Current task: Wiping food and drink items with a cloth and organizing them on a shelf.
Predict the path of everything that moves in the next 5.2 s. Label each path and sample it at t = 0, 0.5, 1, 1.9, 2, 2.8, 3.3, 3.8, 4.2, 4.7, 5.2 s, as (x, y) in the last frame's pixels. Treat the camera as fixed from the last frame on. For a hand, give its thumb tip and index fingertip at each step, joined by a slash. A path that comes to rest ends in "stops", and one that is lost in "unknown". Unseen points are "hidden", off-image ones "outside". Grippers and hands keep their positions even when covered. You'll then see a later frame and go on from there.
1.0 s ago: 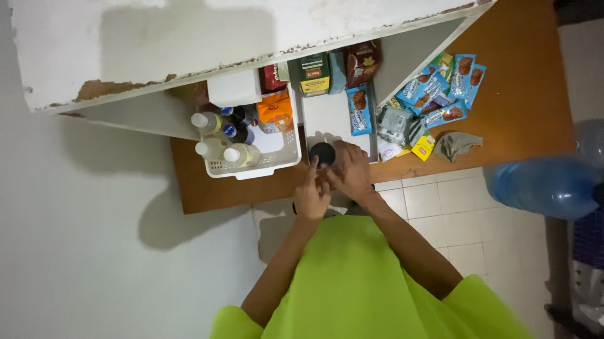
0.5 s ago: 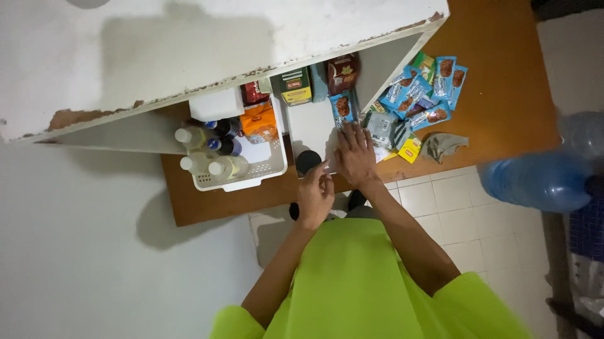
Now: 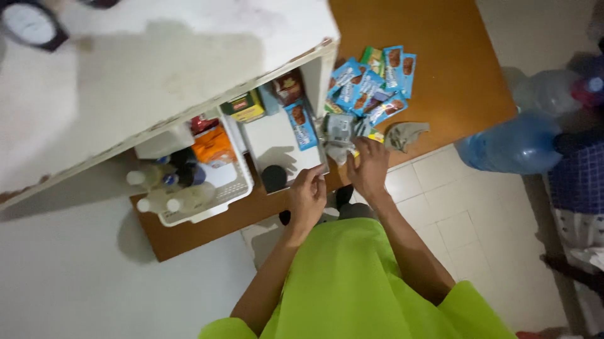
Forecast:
blue cookie packet: (387, 109) (387, 109) (394, 116) (354, 150) (342, 158) (301, 181) (300, 184) (298, 189) (299, 186) (358, 167) (381, 59)
left hand: (320, 177)/(322, 165) (396, 145)/(386, 125) (398, 144)/(386, 125) (320, 154)/(326, 143) (308, 163)/(313, 151) (274, 185)/(292, 167) (294, 210)/(296, 170) (290, 213)/(295, 174) (291, 207)/(295, 170) (342, 160)/(353, 147) (375, 134)/(382, 134)
right hand: (348, 154)/(352, 141) (408, 117)/(416, 107) (414, 111)/(418, 102) (387, 142)/(389, 134) (372, 153)/(372, 143) (297, 221)/(285, 207) (310, 218)/(299, 207) (325, 211)/(313, 201) (332, 203)/(320, 194) (379, 170)/(378, 156) (391, 66)/(395, 54)

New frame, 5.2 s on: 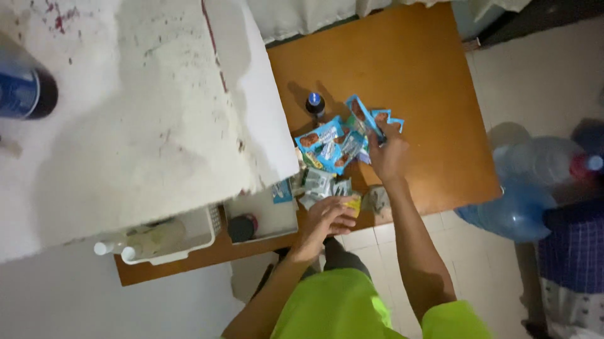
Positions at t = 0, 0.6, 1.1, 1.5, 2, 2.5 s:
blue cookie packet: (365, 119) (340, 88) stops
blue cookie packet: (381, 121) (381, 121) (382, 134) (396, 147) (312, 230) (235, 268)
left hand: (341, 203)/(351, 201) (347, 194)/(351, 187) (360, 188)/(360, 177) (356, 197)/(355, 185) (301, 232)/(309, 220) (205, 280)/(219, 265)
right hand: (371, 132)/(377, 120) (355, 102)/(359, 93) (379, 146)/(393, 144) (396, 161)/(404, 156) (323, 263)/(320, 259) (244, 299)/(249, 284)

